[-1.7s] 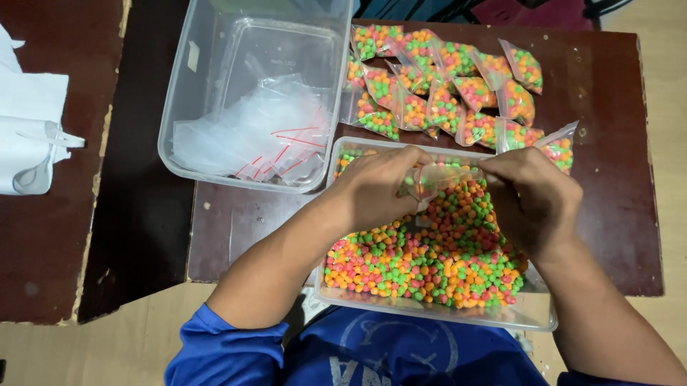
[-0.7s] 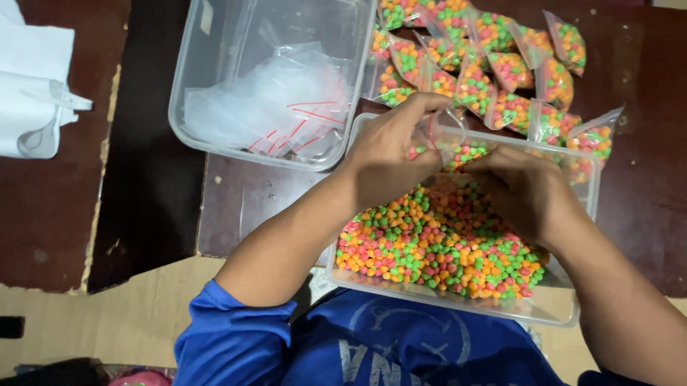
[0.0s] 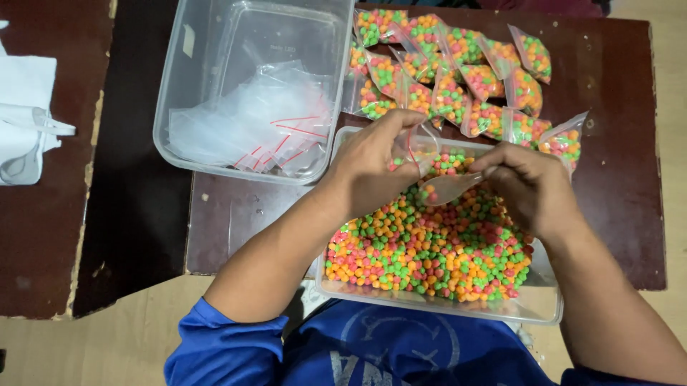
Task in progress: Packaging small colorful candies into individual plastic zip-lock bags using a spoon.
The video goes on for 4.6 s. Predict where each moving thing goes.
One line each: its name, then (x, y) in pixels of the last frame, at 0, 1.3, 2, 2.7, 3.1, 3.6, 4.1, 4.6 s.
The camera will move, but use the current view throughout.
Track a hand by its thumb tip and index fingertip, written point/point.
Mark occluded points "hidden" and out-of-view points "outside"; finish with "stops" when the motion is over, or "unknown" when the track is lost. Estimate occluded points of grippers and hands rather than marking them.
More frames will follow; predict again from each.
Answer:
clear plastic spoon: (456, 186) (462, 189) (481, 173) (469, 203) (506, 230) (469, 220) (456, 206) (443, 205)
right hand: (486, 169)/(474, 169) (488, 177)/(473, 182) (522, 154)/(502, 164) (488, 190)/(475, 192) (505, 217)/(533, 220) (497, 184)/(503, 211) (487, 185)/(466, 193) (475, 186)/(449, 192)

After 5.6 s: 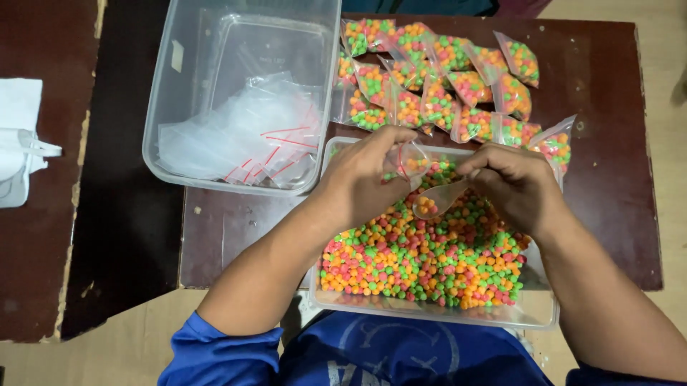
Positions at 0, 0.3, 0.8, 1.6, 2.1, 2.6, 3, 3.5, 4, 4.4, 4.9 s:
clear plastic spoon: (449, 194) (470, 170) (454, 166) (447, 198) (437, 210) (439, 210) (439, 211) (435, 207) (444, 193) (445, 180) (438, 201)
small clear zip-lock bag with red seal, partly filled with candies: (406, 164) (409, 169) (415, 178) (393, 158) (397, 161) (402, 163) (403, 168) (403, 174) (409, 175) (404, 173) (411, 175)
left hand: (415, 180)/(413, 136) (418, 191)/(414, 144) (410, 196)/(419, 161) (410, 176)/(417, 127) (411, 186)/(419, 135) (410, 186)/(420, 136) (408, 192)/(421, 145) (407, 193)/(421, 152) (410, 199)/(424, 158) (410, 197)/(422, 150) (403, 193)/(420, 150)
right hand: (469, 170)/(460, 172) (506, 156)/(495, 148) (496, 158)/(483, 168) (471, 175)/(459, 187) (450, 196)/(441, 195) (451, 196)/(437, 193) (451, 194)/(438, 192) (450, 199)/(438, 189) (464, 176)/(454, 175) (459, 178)/(457, 176) (453, 196)/(444, 193)

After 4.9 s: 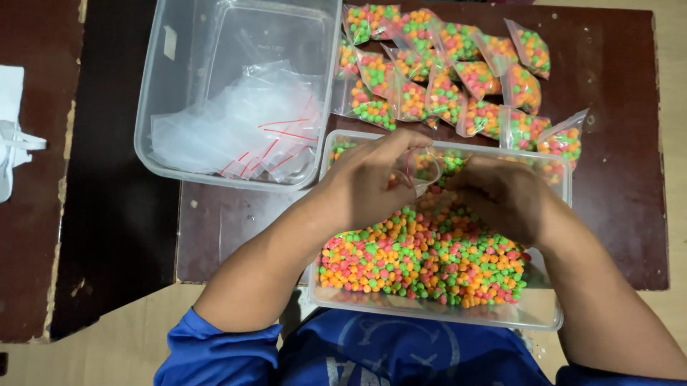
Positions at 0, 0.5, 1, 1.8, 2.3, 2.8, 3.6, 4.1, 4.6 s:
clear plastic spoon: (442, 197) (441, 216) (455, 197) (481, 161) (489, 147) (445, 201) (445, 208) (446, 206) (470, 182)
small clear zip-lock bag with red seal, partly filled with candies: (415, 170) (413, 164) (411, 166) (413, 170) (412, 163) (410, 156) (412, 163) stops
left hand: (407, 190)/(426, 144) (417, 184)/(423, 136) (409, 184)/(420, 137) (412, 187)/(418, 149) (425, 181)/(425, 136) (411, 177)/(422, 126) (417, 181)/(423, 134) (412, 181)/(422, 134) (411, 185)/(422, 138)
right hand: (458, 192)/(449, 189) (456, 204)/(451, 215) (478, 179)/(471, 181) (520, 153)/(511, 152) (546, 149)/(526, 145) (467, 188)/(457, 192) (463, 200)/(452, 202) (467, 192)/(458, 198) (502, 158)/(491, 163)

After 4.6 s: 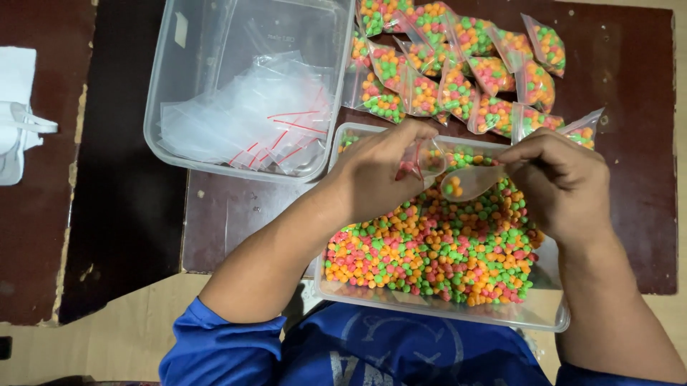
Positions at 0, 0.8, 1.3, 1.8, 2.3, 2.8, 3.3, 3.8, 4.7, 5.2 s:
clear plastic spoon: (480, 179) (473, 158) (478, 163) (450, 211) (461, 175) (454, 203) (459, 201) (494, 162) (437, 228) (448, 204)
small clear zip-lock bag with red seal, partly filled with candies: (422, 162) (426, 176) (422, 157) (422, 158) (422, 159) (422, 160) (423, 161) (423, 170) (419, 152) (419, 151)
left hand: (420, 180)/(432, 134) (418, 193)/(441, 154) (428, 178)/(436, 126) (432, 178)/(435, 128) (430, 177)/(434, 130) (430, 180)/(434, 132) (429, 181)/(434, 132) (429, 190)/(437, 151) (418, 174)/(436, 118) (427, 171)/(432, 121)
right hand: (513, 156)/(502, 160) (515, 156)/(512, 157) (516, 155)/(503, 158) (466, 196)/(465, 201) (483, 169)/(472, 164) (472, 191)/(463, 195) (481, 182)/(471, 180) (533, 147)/(523, 140) (442, 221)/(438, 215) (462, 193)/(450, 187)

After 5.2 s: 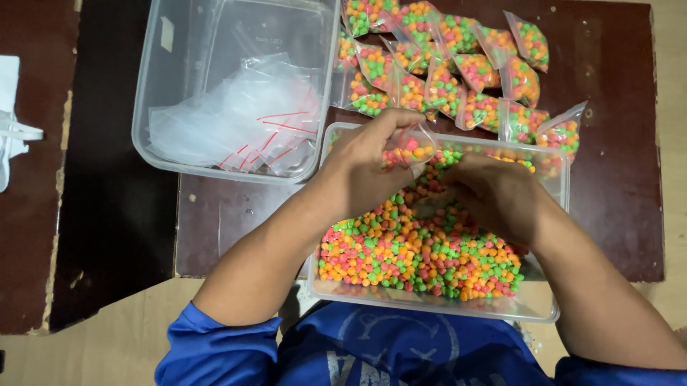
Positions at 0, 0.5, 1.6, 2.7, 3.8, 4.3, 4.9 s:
clear plastic spoon: (440, 200) (453, 196) (430, 232) (434, 228) (444, 225) (466, 190) (464, 160)
small clear zip-lock bag with red seal, partly filled with candies: (409, 149) (409, 154) (410, 149) (410, 155) (412, 156) (414, 159) (417, 169)
left hand: (418, 168)/(421, 119) (418, 173)/(423, 123) (420, 172)/(425, 119) (422, 172)/(424, 121) (425, 172)/(424, 125) (417, 178)/(423, 128) (418, 188)/(431, 155)
right hand: (454, 189)/(442, 183) (474, 170)/(465, 168) (436, 215)/(417, 214) (446, 209)/(443, 212) (454, 211)/(444, 214) (490, 162)/(483, 162) (509, 151)/(504, 163)

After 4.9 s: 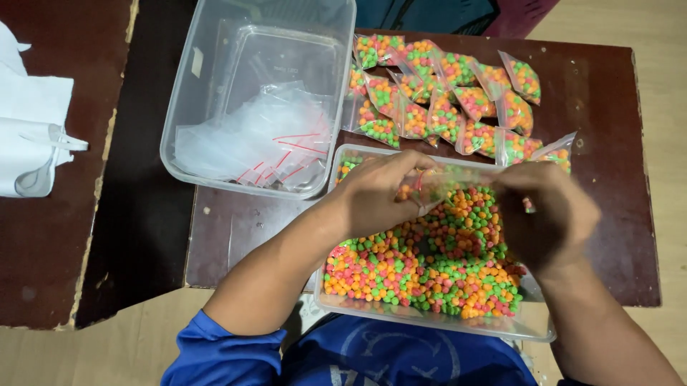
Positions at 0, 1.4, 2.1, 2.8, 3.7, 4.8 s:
clear plastic spoon: (464, 180) (464, 205) (469, 233) (460, 243) (449, 267) (426, 233)
small clear zip-lock bag with red seal, partly filled with candies: (420, 188) (414, 181) (421, 185) (441, 197) (430, 206) (410, 164)
left hand: (421, 205)/(433, 175) (421, 203)/(426, 155) (427, 207)/(439, 170) (423, 221)/(431, 203) (412, 219)/(426, 189) (431, 185)/(421, 141)
right hand: (505, 174)/(500, 184) (485, 181)/(479, 186) (488, 202)/(479, 178) (467, 215)/(465, 213) (438, 234)/(431, 234) (444, 227)/(439, 228)

